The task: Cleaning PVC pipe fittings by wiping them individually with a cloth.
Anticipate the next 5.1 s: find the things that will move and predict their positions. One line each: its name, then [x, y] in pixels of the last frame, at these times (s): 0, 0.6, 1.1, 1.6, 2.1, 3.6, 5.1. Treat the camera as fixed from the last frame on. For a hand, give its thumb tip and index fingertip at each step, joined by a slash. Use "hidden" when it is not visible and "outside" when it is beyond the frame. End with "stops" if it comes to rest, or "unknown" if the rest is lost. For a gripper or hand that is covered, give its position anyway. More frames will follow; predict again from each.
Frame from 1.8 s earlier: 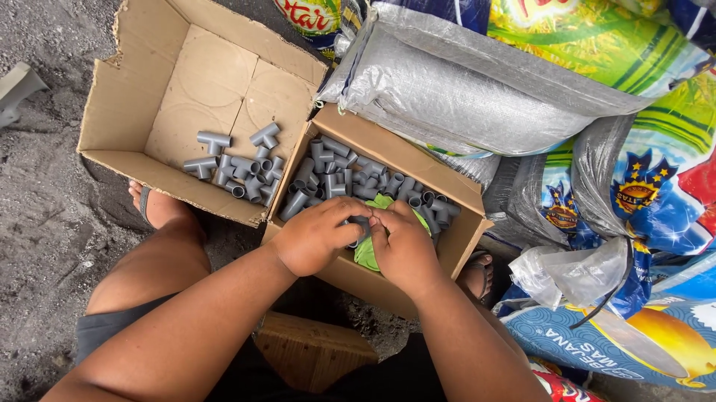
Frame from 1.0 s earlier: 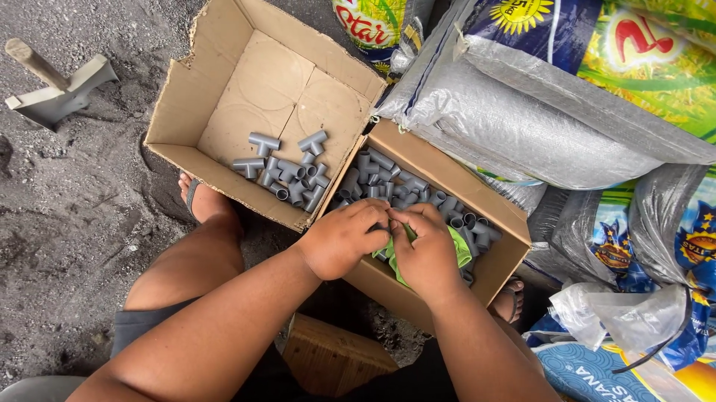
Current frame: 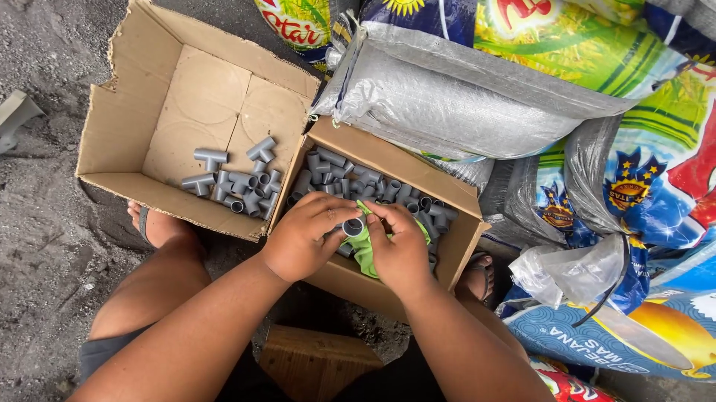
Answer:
green cloth: [369, 246] [365, 235] [408, 230] [411, 234] [407, 232] [382, 231] [395, 235]
gray PVC tee fitting: [351, 227] [333, 216] [334, 215] [340, 217] [334, 216] [311, 208] [167, 168]
left hand: [345, 226]/[360, 212] [344, 222]/[339, 194] [345, 209]/[355, 188] [357, 212]/[368, 195] [346, 202]/[359, 191] [288, 187]/[302, 191] [327, 212]/[321, 204]
right hand: [372, 217]/[366, 203] [355, 218]/[348, 207] [362, 222]/[360, 207] [362, 237]/[362, 227] [376, 217]/[373, 206] [311, 218]/[304, 208] [429, 189]/[428, 179]

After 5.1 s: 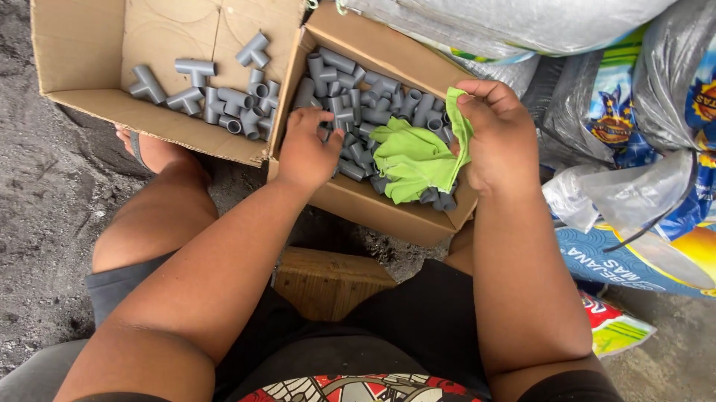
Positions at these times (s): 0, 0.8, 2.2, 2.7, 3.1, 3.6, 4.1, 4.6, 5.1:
green cloth: [418, 156] [432, 160] [404, 150] [388, 134] [410, 137] [390, 146] [384, 149] [384, 157] [396, 150]
gray PVC tee fitting: hidden hidden [377, 90] [388, 76] [382, 79] [375, 75] [376, 78] [381, 76] [384, 87]
left hand: [337, 131]/[330, 121] [346, 131]/[351, 106] [372, 107]/[375, 82] [378, 96]/[381, 69] [362, 93]/[356, 58] [367, 98]/[359, 50] [360, 94]/[357, 46] [366, 101]/[361, 48] [379, 114]/[376, 70]
right hand: [464, 98]/[463, 85] [456, 168]/[463, 150] [429, 105]/[421, 74] [392, 104]/[389, 90] [374, 118]/[371, 92] [399, 85]/[397, 67] [381, 99]/[382, 95] [382, 104]/[379, 97] [415, 81]/[410, 71]

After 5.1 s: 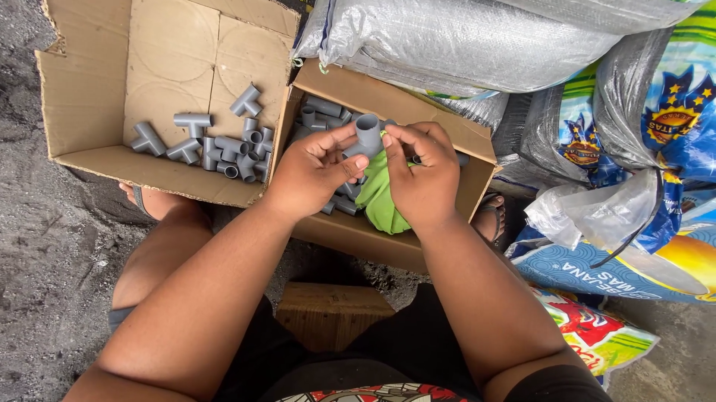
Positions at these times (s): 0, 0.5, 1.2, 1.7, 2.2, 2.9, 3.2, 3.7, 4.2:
green cloth: [383, 195] [378, 198] [374, 198] [375, 191] [373, 193] [380, 198] [382, 198] [415, 186] [385, 211]
gray PVC tee fitting: [368, 137] [363, 140] [352, 142] [346, 145] [346, 138] [362, 158] [356, 156] [363, 170] [366, 172]
left hand: [365, 161]/[360, 122] [362, 162]/[354, 126] [354, 158]/[349, 123] [357, 156]/[351, 124] [348, 152]/[338, 115] [365, 172]/[365, 131] [359, 166]/[358, 129] [362, 181]/[368, 154] [365, 184]/[372, 153]
right hand: [394, 134]/[389, 126] [373, 142]/[382, 142] [368, 146]/[367, 132] [375, 137]/[372, 146] [364, 145]/[365, 144] [379, 143]/[384, 143] [374, 159]/[370, 153] [356, 186]/[356, 169] [353, 192]/[353, 183]

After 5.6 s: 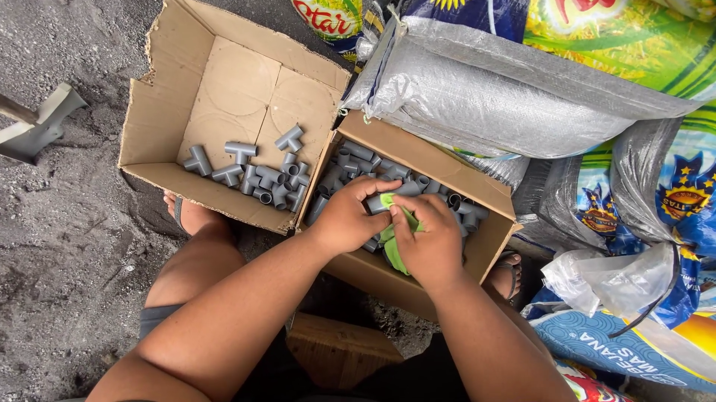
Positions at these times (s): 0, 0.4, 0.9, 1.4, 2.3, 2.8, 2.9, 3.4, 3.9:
green cloth: [395, 237] [398, 238] [399, 227] [398, 227] [402, 230] [405, 229] [406, 230] [414, 228] [419, 225]
gray PVC tee fitting: [380, 202] [380, 200] [385, 189] [380, 195] [386, 197] [390, 186] [389, 187] [384, 194] [381, 196]
left hand: [393, 212]/[397, 184] [393, 206]/[392, 176] [386, 198]/[379, 176] [376, 201]/[380, 187] [376, 204]/[384, 197] [392, 202]/[376, 160] [393, 205]/[379, 163] [392, 207]/[384, 167] [385, 210]/[384, 174]
right hand: [395, 206]/[392, 197] [400, 200]/[401, 192] [413, 186]/[414, 179] [407, 193]/[405, 187] [413, 195]/[412, 179] [424, 192]/[413, 199] [422, 191]/[412, 201] [392, 200]/[394, 196] [390, 201]/[391, 196]

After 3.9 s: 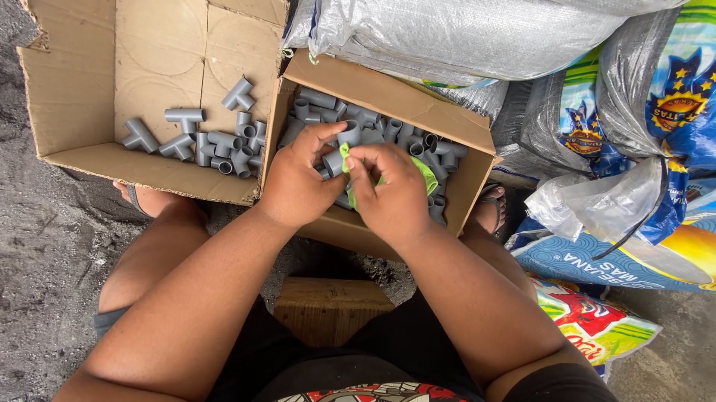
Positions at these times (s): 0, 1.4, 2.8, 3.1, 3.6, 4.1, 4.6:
green cloth: [386, 179] [359, 188] [375, 179] [364, 175] [373, 169] [369, 165] [402, 173]
left hand: [349, 166]/[341, 125] [323, 180]/[344, 130] [339, 168]/[349, 125] [336, 167]/[332, 118] [346, 162]/[332, 122] [346, 160]/[324, 120] [351, 163]/[344, 148]
right hand: [351, 156]/[351, 151] [359, 152]/[360, 139] [343, 162]/[336, 156] [362, 148]/[357, 142] [353, 151]/[354, 146] [354, 146]/[358, 129] [327, 165]/[343, 112]

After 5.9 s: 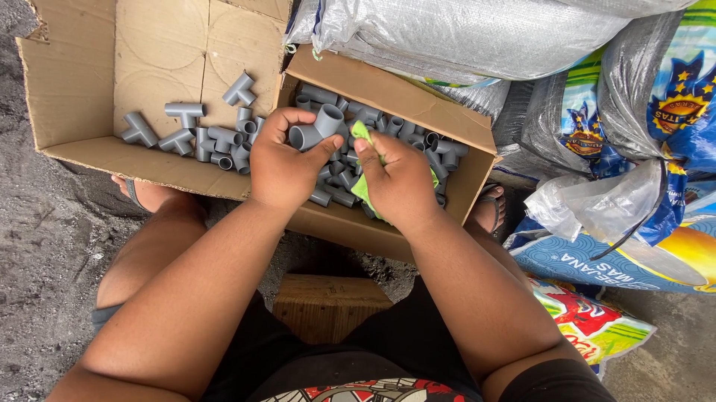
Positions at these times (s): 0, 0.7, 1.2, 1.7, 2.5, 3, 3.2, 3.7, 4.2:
green cloth: [366, 176] [395, 167] [397, 172] [398, 169] [397, 177] [404, 170] [373, 175] [366, 170] [359, 175]
gray PVC tee fitting: [319, 130] [342, 138] [327, 128] [327, 129] [342, 133] [332, 126] [350, 142] [345, 139] [338, 136]
left hand: [334, 136]/[309, 119] [347, 155]/[335, 110] [331, 143]/[315, 100] [338, 135]/[314, 100] [351, 148]/[328, 117] [341, 132]/[321, 105] [359, 152]/[343, 114] [354, 148]/[337, 112] [345, 144]/[329, 107]
right hand: [365, 140]/[352, 137] [364, 146]/[358, 119] [334, 174]/[345, 119] [328, 173]/[340, 117] [327, 177]/[328, 145] [351, 168]/[340, 144] [374, 150]/[368, 123] [369, 152]/[376, 129] [357, 155]/[352, 135]

